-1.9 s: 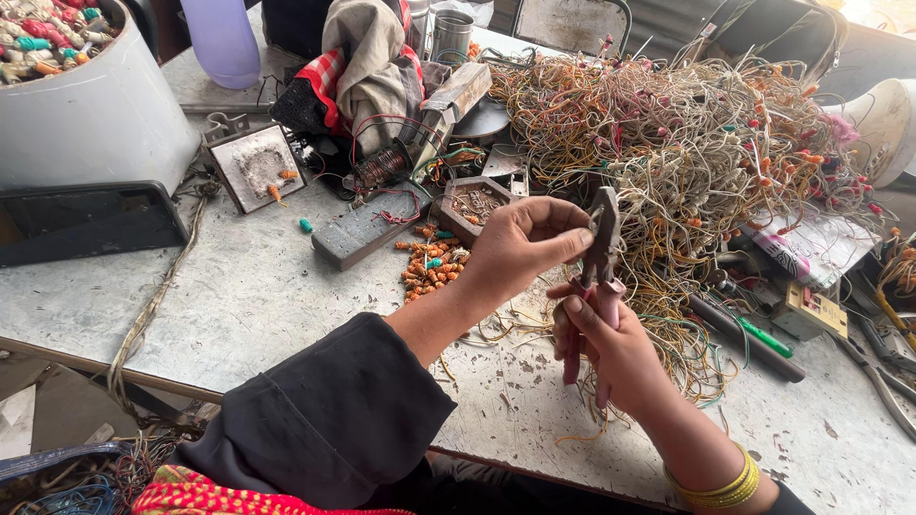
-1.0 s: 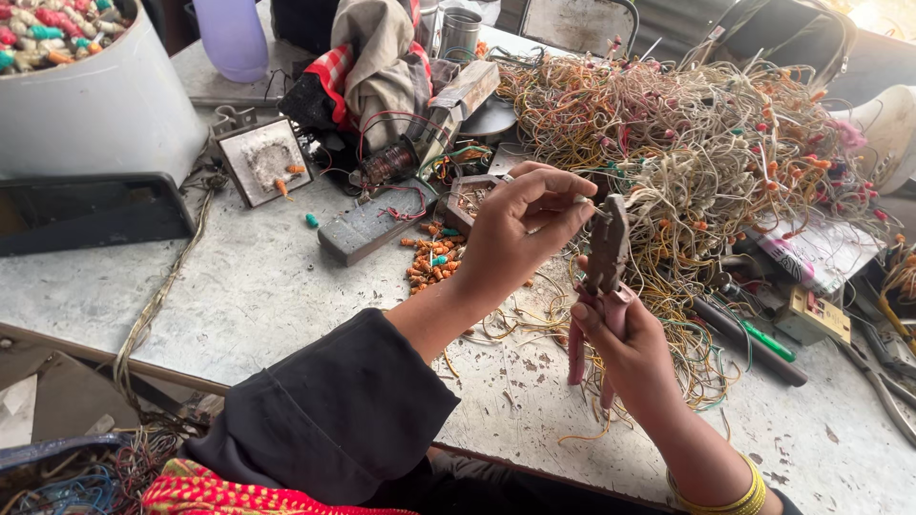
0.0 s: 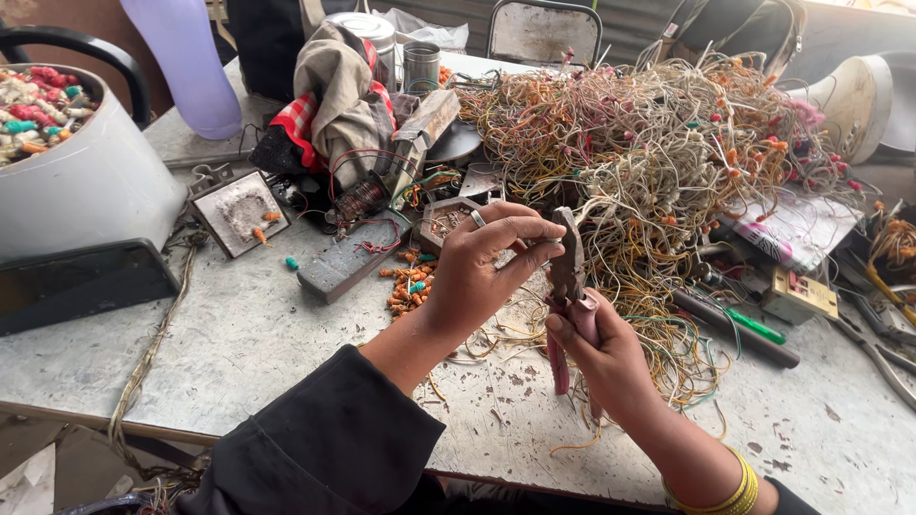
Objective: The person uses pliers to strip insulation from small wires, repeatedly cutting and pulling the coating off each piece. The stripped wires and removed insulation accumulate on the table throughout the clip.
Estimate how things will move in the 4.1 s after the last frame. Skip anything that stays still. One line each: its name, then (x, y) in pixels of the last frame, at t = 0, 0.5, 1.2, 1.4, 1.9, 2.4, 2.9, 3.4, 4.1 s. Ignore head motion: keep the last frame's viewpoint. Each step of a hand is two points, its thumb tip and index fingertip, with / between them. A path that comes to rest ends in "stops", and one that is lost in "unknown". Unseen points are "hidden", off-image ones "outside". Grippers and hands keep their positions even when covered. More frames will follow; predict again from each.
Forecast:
red-handled pliers: (571, 300) (569, 300) (576, 301) (579, 302) (559, 309) (539, 357) (534, 383) (563, 302) (569, 286)
short white wire with small bulb: hidden hidden hidden hidden hidden hidden (584, 219) (569, 207) (572, 184)
left hand: (558, 250)/(558, 229) (557, 255)/(558, 236) (560, 258)/(562, 241) (539, 233)/(542, 216) (503, 244)/(511, 231) (581, 239)/(585, 205) (580, 224)/(564, 217) (541, 219)/(558, 202) (562, 183)/(561, 179)
right hand: (551, 323)/(556, 315) (555, 324)/(558, 308) (552, 318)/(541, 289) (556, 314)/(538, 289) (542, 332)/(516, 292) (527, 377)/(511, 339) (517, 408)/(504, 339) (548, 316)/(531, 287) (561, 291)/(545, 272)

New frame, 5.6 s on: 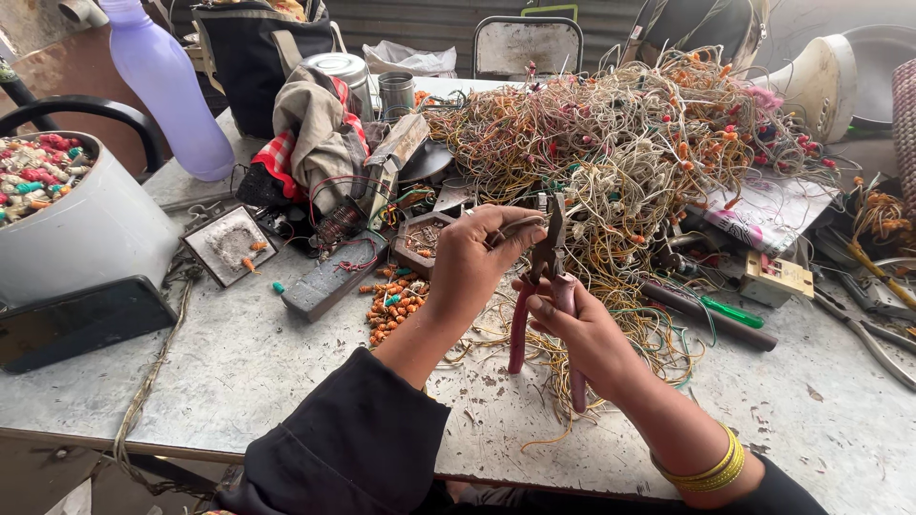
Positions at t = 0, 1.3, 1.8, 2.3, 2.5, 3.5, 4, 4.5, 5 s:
red-handled pliers: (548, 279) (547, 287) (520, 310) (527, 298) (525, 299) (537, 293) stops
short white wire with small bulb: (535, 220) (530, 226) (466, 178) (511, 215) (521, 231) (533, 244) (532, 242) (526, 246) (479, 184)
left hand: (541, 231)/(538, 214) (523, 216)/(527, 209) (447, 176)/(451, 170) (505, 211)/(502, 200) (520, 227)/(517, 216) (530, 249)/(530, 239) (519, 228)/(542, 220) (524, 230)/(537, 212) (468, 181)/(474, 165)
right hand: (537, 298)/(529, 285) (533, 297)/(523, 262) (510, 334)/(509, 325) (524, 319)/(512, 297) (526, 318)/(511, 300) (538, 303)/(523, 279) (537, 306)/(519, 287) (535, 305)/(517, 283) (531, 307)/(510, 281)

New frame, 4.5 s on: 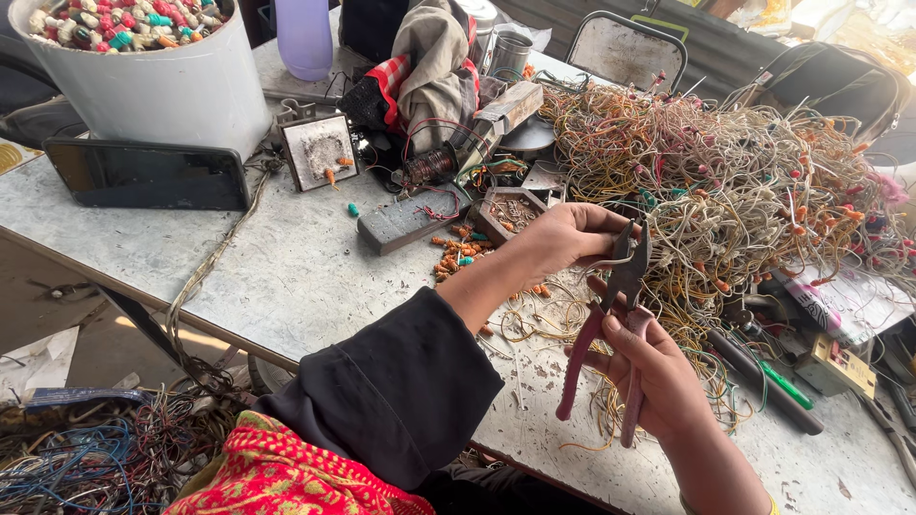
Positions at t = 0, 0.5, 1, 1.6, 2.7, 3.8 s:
red-handled pliers: (618, 305) (619, 306) (614, 309) (627, 305) (645, 320) (686, 318)
short white wire with small bulb: (617, 257) (602, 181) (644, 231) (654, 250) (669, 248) hidden
left hand: (624, 241)/(640, 228) (592, 174)/(603, 160) (636, 241)/(642, 223) (647, 261)/(646, 244) (665, 263)/(664, 244) (586, 260)/(588, 248)
right hand: (616, 318)/(596, 290) (613, 319)/(591, 285) (615, 319)/(591, 290) (632, 314)/(606, 287) (634, 313)/(616, 311) (700, 306)/(672, 289)

